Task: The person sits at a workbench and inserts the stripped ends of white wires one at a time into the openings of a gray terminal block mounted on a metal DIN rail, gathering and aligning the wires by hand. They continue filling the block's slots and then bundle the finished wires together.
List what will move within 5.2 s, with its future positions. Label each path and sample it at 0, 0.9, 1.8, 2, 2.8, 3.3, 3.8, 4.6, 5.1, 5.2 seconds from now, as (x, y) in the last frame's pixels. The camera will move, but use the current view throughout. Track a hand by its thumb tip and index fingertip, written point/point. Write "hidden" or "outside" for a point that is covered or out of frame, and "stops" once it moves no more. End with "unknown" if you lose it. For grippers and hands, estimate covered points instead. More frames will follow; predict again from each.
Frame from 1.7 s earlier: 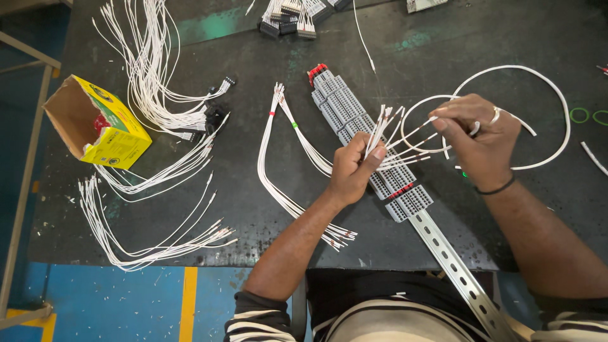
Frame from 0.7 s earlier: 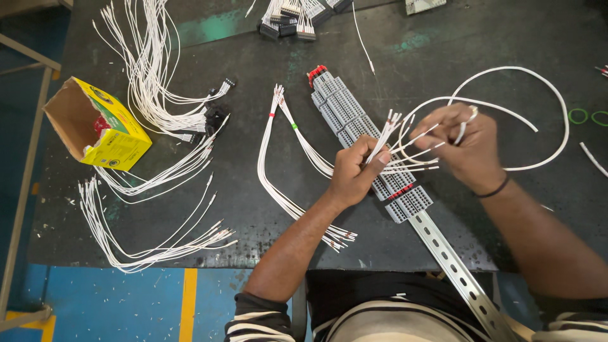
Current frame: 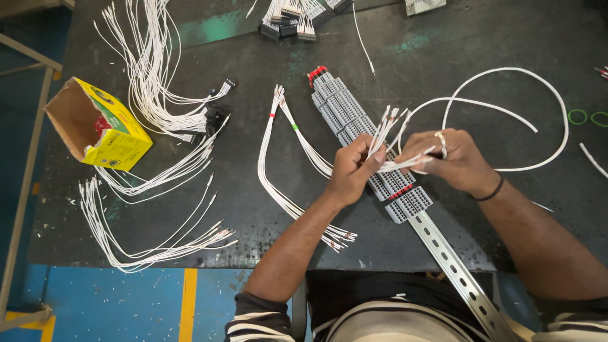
long white marker sleeve tube: (442, 99) (437, 98) (414, 97) (413, 97) (424, 91) (429, 94) (368, 123) (369, 113) (373, 118) (373, 119)
short white sleeve piece: hidden hidden hidden hidden hidden (423, 103) (428, 110) (415, 90) stops
right hand: (414, 166)/(403, 162) (444, 117)/(438, 111) (459, 106)/(447, 103) (460, 100)/(445, 99) (424, 119)/(417, 103) (428, 115)/(420, 115) (434, 115)/(429, 112) (452, 111)/(459, 75) (467, 102)/(462, 86) (464, 104)/(455, 88)

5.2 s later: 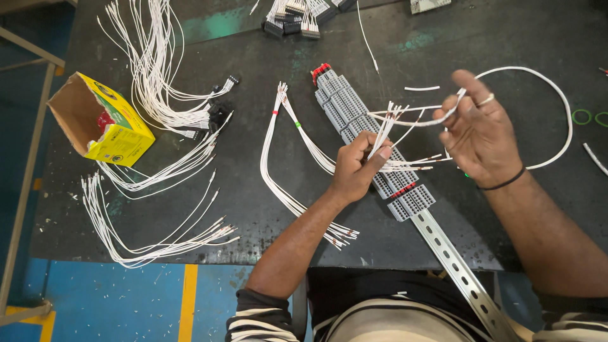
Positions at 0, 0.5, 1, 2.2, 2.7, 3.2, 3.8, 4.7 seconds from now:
long white marker sleeve tube: (376, 117) (385, 123) (387, 109) (386, 109) (387, 106) (389, 99) (394, 99) (395, 108)
right hand: (468, 103)/(459, 86) (473, 110)/(469, 124) (462, 112)/(453, 115) (448, 123)/(442, 127) (436, 128)/(437, 126) (424, 139)/(422, 137) (445, 116)/(438, 113) (455, 116)/(455, 114)

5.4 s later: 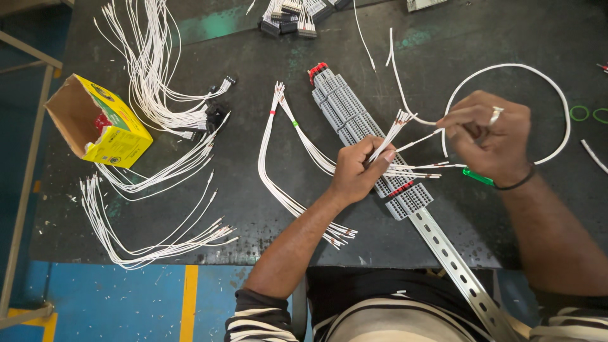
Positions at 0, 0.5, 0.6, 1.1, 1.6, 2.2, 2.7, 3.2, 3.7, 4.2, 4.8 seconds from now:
long white marker sleeve tube: (405, 105) (385, 115) (385, 115) (384, 111) (383, 106) (391, 110) (391, 105) (408, 100) (370, 107) (381, 113) (378, 105)
right hand: (451, 123)/(446, 122) (429, 144)/(427, 139) (428, 143)/(425, 139) (428, 149)/(413, 155) (453, 124)/(428, 119) (408, 148)/(404, 143) (426, 135)/(419, 128) (454, 118)/(444, 103) (453, 116)/(446, 112) (447, 121)/(438, 123) (414, 141)/(410, 125)

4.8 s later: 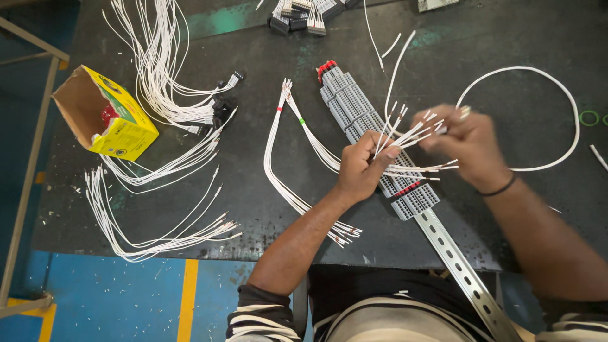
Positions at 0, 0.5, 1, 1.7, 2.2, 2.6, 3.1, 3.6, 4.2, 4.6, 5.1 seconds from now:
long white marker sleeve tube: (387, 105) (412, 96) (407, 104) (402, 115) (401, 122) (414, 113) (389, 124) (394, 125) (410, 112) (407, 136) (410, 128)
right hand: (422, 142)/(418, 126) (448, 120)/(447, 113) (461, 115)/(447, 107) (445, 118)/(444, 113) (457, 122)/(453, 119) (457, 127)/(455, 128) (427, 148)/(429, 141) (430, 156)/(412, 164) (450, 117)/(444, 109) (449, 129)/(448, 130) (461, 122)/(457, 117)

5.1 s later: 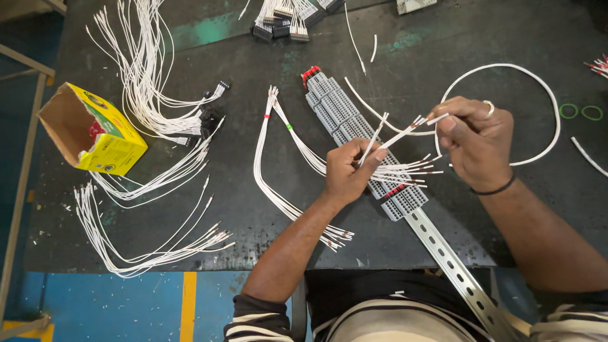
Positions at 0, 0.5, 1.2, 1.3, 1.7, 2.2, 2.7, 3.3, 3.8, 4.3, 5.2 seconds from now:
long white marker sleeve tube: (394, 129) (391, 131) (394, 119) (402, 108) (407, 141) (420, 128) (414, 121) (392, 150) (400, 126) (419, 141) (414, 138)
right hand: (443, 121)/(439, 117) (432, 126)/(430, 122) (433, 120)/(429, 110) (428, 122)/(424, 113) (425, 124)/(423, 122) (445, 115)/(443, 112) (441, 123)/(442, 124) (412, 160)/(400, 156) (438, 117)/(429, 113) (443, 124)/(444, 121) (439, 125)/(438, 120)

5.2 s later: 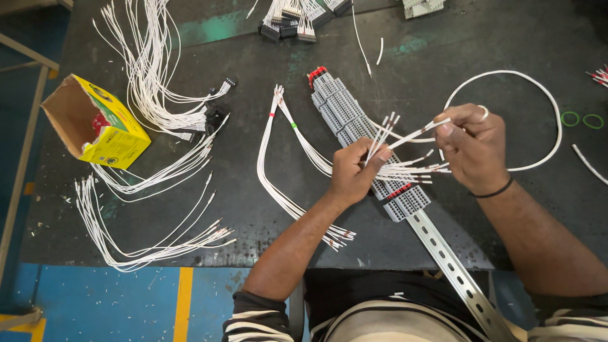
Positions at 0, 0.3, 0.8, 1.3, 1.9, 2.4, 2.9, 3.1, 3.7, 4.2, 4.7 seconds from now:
long white marker sleeve tube: (418, 141) (404, 143) (392, 133) (420, 141) (417, 132) (415, 128) (410, 157) (395, 155) (408, 133) (419, 139) (419, 148)
right hand: (443, 129)/(442, 123) (432, 133)/(432, 127) (416, 137)/(413, 126) (435, 125)/(436, 121) (448, 122)/(454, 109) (441, 125)/(453, 120) (416, 151)/(417, 147) (422, 150)/(409, 154) (449, 116)/(444, 105) (457, 116)/(457, 111) (451, 121)/(447, 117)

